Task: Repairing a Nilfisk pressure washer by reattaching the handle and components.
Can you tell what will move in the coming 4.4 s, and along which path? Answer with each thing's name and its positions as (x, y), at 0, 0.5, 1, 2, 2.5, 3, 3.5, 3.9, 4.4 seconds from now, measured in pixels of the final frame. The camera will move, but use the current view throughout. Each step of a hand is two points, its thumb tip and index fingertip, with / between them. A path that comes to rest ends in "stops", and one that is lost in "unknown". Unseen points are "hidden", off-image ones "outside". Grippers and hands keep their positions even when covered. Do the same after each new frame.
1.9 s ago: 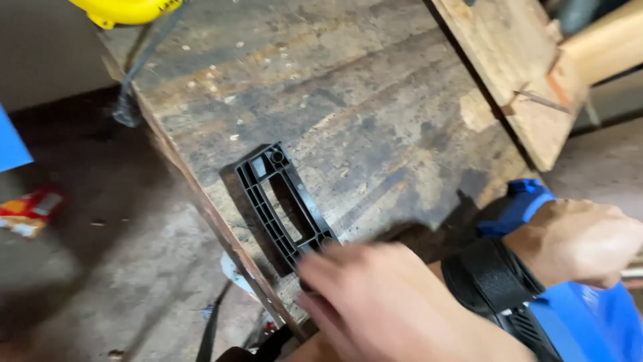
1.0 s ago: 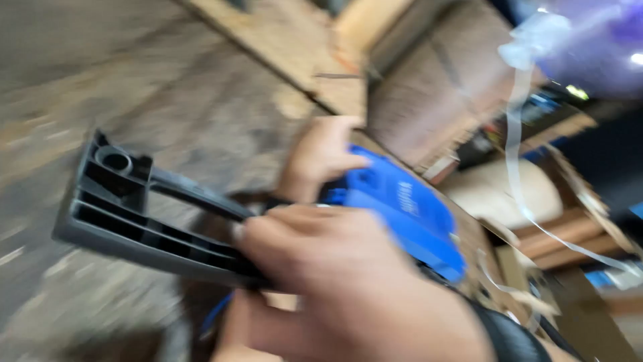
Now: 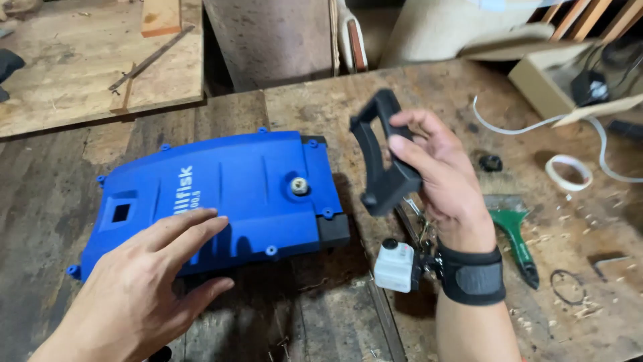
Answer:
black plastic handle: (385, 151) (374, 139) (352, 175) (331, 172) (323, 167) (305, 166) (318, 157) (333, 147) (341, 136)
blue Nilfisk pressure washer: (209, 206) (232, 209) (231, 204) (223, 201) (224, 197) (211, 196) (207, 195) (204, 195) (209, 189)
left hand: (224, 284)/(219, 222) (262, 255)/(274, 157) (256, 264)/(284, 168) (260, 247)/(289, 149) (268, 242)/(289, 110) (255, 238)/(292, 121) (252, 238)/(287, 126) (251, 237)/(285, 125) (264, 239)/(281, 145)
right hand: (397, 146)/(396, 118) (396, 151)/(404, 118) (377, 159)/(383, 142) (363, 161)/(363, 131) (347, 152)/(341, 133) (329, 159)/(343, 119) (341, 148)/(341, 113) (352, 136)/(368, 103) (357, 132)/(374, 104)

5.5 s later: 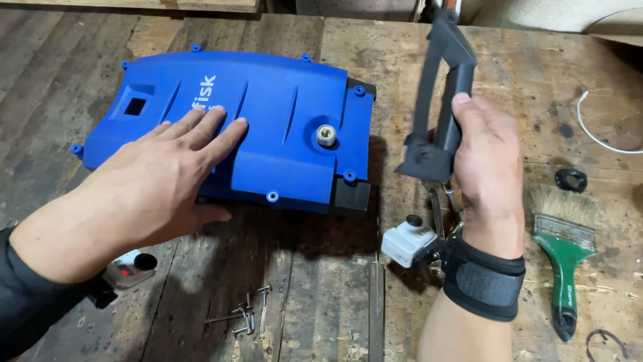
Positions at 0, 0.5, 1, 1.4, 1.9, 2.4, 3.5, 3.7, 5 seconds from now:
black plastic handle: (438, 96) (495, 95) (445, 108) (383, 118) (399, 118) (402, 147) hidden hidden (84, 225)
blue Nilfisk pressure washer: (229, 131) (218, 131) (217, 134) (222, 137) (220, 143) (223, 142) (279, 127) (290, 125) (187, 141)
left hand: (221, 214)/(235, 118) (222, 214)/(233, 117) (229, 213)/(239, 118) (230, 213)/(230, 115) (120, 181)/(61, 89) (137, 210)/(92, 132) unknown
right hand: (459, 98)/(445, 96) (493, 97)/(418, 96) (431, 121)/(428, 110) (393, 134)/(410, 98) (416, 129)/(431, 98) (431, 149)/(448, 115) (295, 339)/(297, 327) (327, 355)/(313, 330) (336, 332)/(334, 333)

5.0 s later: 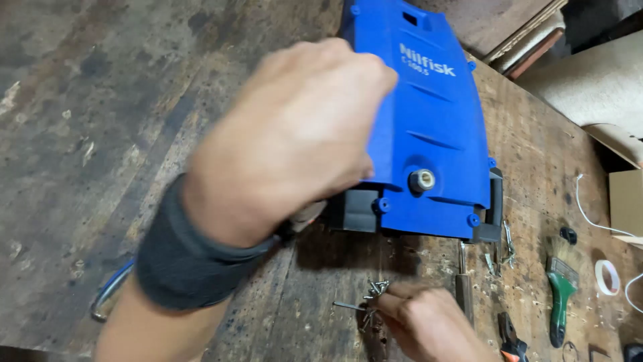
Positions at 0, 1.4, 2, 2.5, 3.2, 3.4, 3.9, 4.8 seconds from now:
blue Nilfisk pressure washer: (417, 116) (377, 93) (391, 103) (392, 110) (398, 110) (392, 104) (374, 77) (388, 101)
left hand: (361, 153)/(382, 88) (426, 194)/(424, 184) (409, 178)/(408, 171) (398, 148)/(384, 152) (371, 126)/(356, 120) (376, 135)/(359, 115) (395, 113)/(373, 84) (372, 107)/(371, 113)
right hand: (392, 314)/(391, 314) (441, 221)/(449, 204) (429, 217)/(434, 188) (395, 219)/(395, 201) (381, 223)/(378, 212) (389, 225)/(379, 208) (415, 227)/(413, 208) (417, 245)/(423, 219)

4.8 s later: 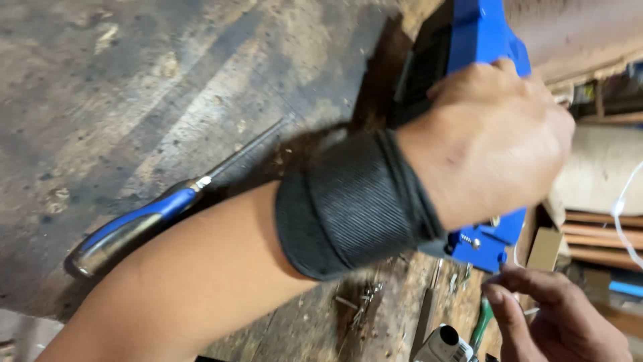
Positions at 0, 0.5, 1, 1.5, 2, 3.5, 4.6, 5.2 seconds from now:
blue Nilfisk pressure washer: (477, 126) (502, 147) (512, 146) (522, 153) (536, 164) (522, 169) (504, 143) (515, 168)
metal hex key: (347, 303) (338, 295) (434, 287) (515, 288) (444, 246) (449, 241) (491, 251) (504, 269)
small silver screw: (469, 241) (469, 241) (469, 241) (458, 241) (456, 249) (471, 250) (491, 256) (517, 296)
left hand: (527, 142)/(502, 143) (543, 141)/(549, 138) (549, 159)/(573, 135) (509, 247)/(546, 231) (500, 272)/(516, 262) (487, 270)/(505, 259) (502, 237)/(538, 230) (485, 244)/(554, 176)
right hand: (483, 283)/(498, 261) (366, 315)/(370, 295) (451, 301)/(459, 297) (577, 294)/(585, 293) (524, 272)/(527, 264) (525, 274)/(539, 260) (511, 329)/(532, 297) (543, 247)/(531, 231)

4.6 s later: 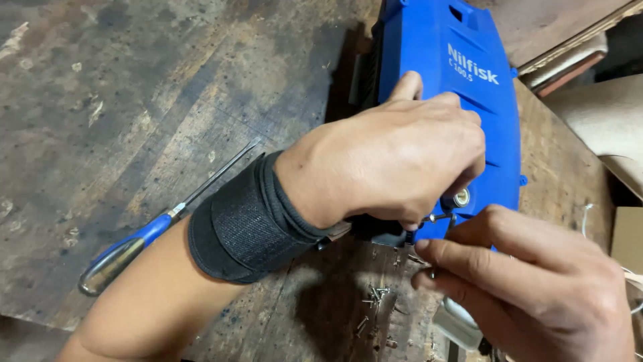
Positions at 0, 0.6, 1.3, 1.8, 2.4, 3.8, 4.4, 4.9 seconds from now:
blue Nilfisk pressure washer: (447, 111) (470, 131) (475, 123) (491, 122) (496, 122) stops
metal hex key: (447, 217) (477, 240) (448, 213) (484, 203) (555, 301) outside (605, 244) (578, 239)
small silver screw: (426, 219) (450, 252) hidden hidden hidden (536, 214) (517, 210) hidden
left hand: (427, 198)/(461, 183) (420, 209)/(464, 129) (446, 183)/(446, 154) (479, 177)/(488, 162) (544, 313)/(556, 295) (516, 213)/(527, 204) (485, 211)/(501, 205) (498, 209)/(511, 204)
right hand: (430, 280)/(435, 244) (461, 199)/(451, 186) (492, 273)/(499, 255) (508, 318)/(513, 305) (562, 312)/(562, 291) outside (623, 258)/(628, 243) (602, 248)/(605, 236)

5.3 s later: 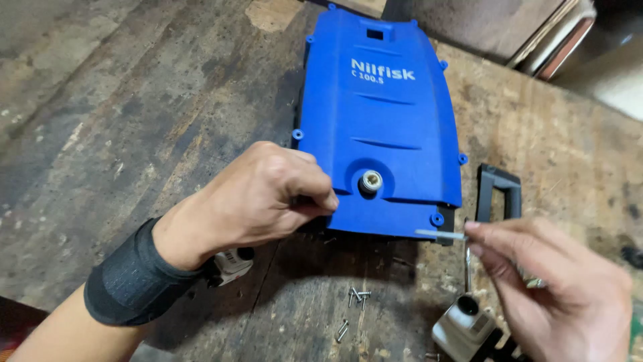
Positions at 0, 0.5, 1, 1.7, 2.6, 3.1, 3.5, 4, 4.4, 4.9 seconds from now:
metal hex key: (442, 234) (354, 205) (339, 201) hidden hidden (362, 204) (346, 211) (341, 213) (362, 208) (331, 207)
left hand: (327, 209)/(321, 206) (309, 211)/(320, 207) (309, 201)/(306, 193) (324, 210)/(336, 197) (323, 213)/(337, 205) (326, 218)/(330, 206) (328, 223)/(338, 209) (328, 219)/(338, 210) (320, 216)/(328, 211) (323, 219)/(327, 212)
right hand: (475, 248)/(473, 224) (393, 222)/(380, 190) (370, 206)/(356, 186) (357, 229)/(328, 192) (335, 203)/(322, 178) (400, 217)/(388, 199) (412, 227)/(356, 199) (369, 226)/(340, 187) (391, 211)/(414, 208) (386, 222)/(337, 188)

